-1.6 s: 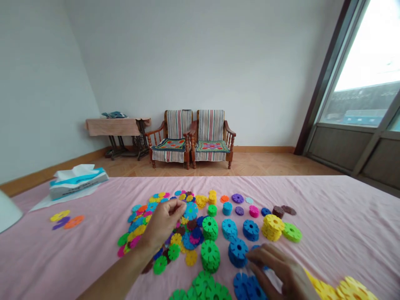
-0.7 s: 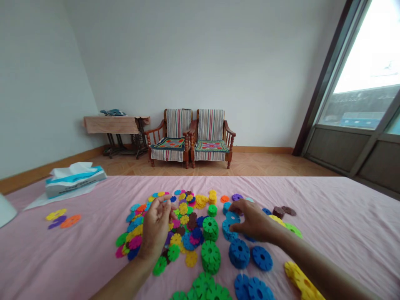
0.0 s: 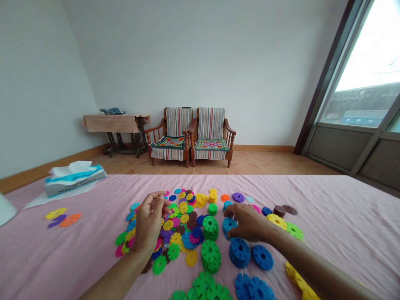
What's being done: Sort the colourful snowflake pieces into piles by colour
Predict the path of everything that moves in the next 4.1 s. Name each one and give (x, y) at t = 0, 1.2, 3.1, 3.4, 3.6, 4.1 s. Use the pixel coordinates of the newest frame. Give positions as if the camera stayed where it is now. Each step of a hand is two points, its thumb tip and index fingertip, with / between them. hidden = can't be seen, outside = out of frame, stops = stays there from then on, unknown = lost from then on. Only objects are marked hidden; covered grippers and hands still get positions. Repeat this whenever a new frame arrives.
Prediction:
light blue snowflake piece: hidden hidden (169, 196) (208, 232) (238, 288) (239, 226)
left hand: (165, 196)/(166, 194) (157, 211)/(158, 209) (173, 200)/(171, 206) (207, 238)/(207, 217) outside/(241, 255) (202, 226)/(202, 215)

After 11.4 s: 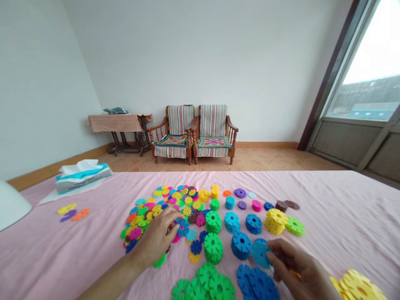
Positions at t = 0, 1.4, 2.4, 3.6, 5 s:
light blue snowflake piece: (261, 253) (265, 248) (286, 241) (282, 249) (278, 251)
light blue snowflake piece: (182, 227) (194, 226) (226, 227) (231, 220) (231, 220)
left hand: (178, 224)/(186, 222) (191, 226)/(197, 226) (226, 227)/(221, 227) (233, 249)/(243, 249) (175, 249)/(178, 219)
right hand: (265, 254)/(264, 254) (271, 246)/(268, 249) (291, 235)/(285, 234) (285, 238)/(279, 241) (281, 244)/(278, 243)

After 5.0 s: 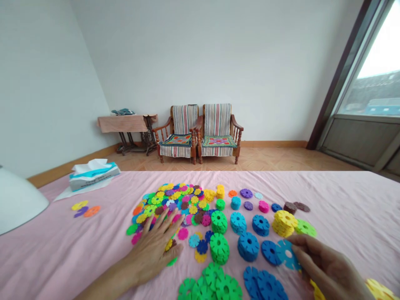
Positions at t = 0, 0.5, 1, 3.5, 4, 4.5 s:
light blue snowflake piece: (288, 254) hidden hidden hidden (280, 263) (288, 260)
left hand: (181, 247)/(184, 217) (168, 230)/(161, 209) (166, 221)/(164, 205) (178, 254)/(178, 224) (181, 247)/(183, 218) (188, 250)/(190, 234)

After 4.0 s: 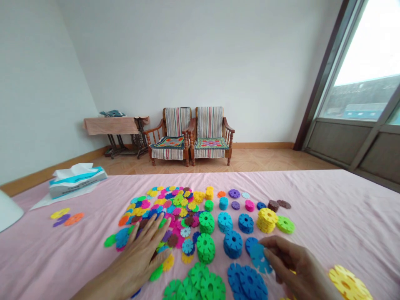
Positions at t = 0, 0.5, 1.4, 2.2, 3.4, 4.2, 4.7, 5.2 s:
light blue snowflake piece: (261, 258) (268, 256) (232, 216) (224, 219) stops
dark blue snowflake piece: (252, 283) (252, 283) (252, 283) (252, 283) (252, 283) (254, 281) (261, 252) (256, 243)
left hand: (169, 251)/(172, 222) (175, 252)/(177, 236) (173, 252)/(176, 246) stops
right hand: (263, 249)/(260, 250) (269, 249)/(268, 251) (240, 213)/(237, 211) (231, 215)/(224, 211) (243, 242)/(236, 232) outside/(247, 272) (267, 258)/(257, 265) (258, 251)/(255, 236)

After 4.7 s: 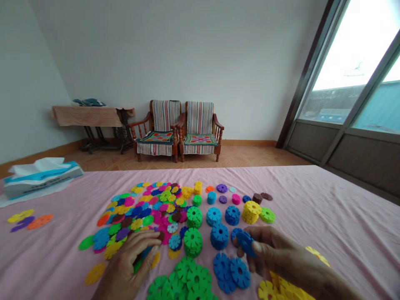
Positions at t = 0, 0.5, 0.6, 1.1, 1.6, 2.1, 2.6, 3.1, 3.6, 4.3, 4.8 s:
dark blue snowflake piece: (246, 242) (241, 235) (241, 234) (240, 235) (238, 234) (238, 234) hidden hidden hidden hidden hidden
dark blue snowflake piece: (239, 272) (239, 272) (239, 272) (239, 272) (239, 272) (243, 268) (239, 231) (238, 234) stops
right hand: (251, 248)/(241, 255) (243, 242)/(240, 228) (243, 241)/(240, 227) (240, 243)/(237, 228) (250, 289)/(235, 261) (248, 281)/(236, 256) (240, 237)/(238, 222) (240, 243)/(236, 223) (237, 241)/(231, 227) (240, 241)/(236, 223) (233, 295)/(216, 263)

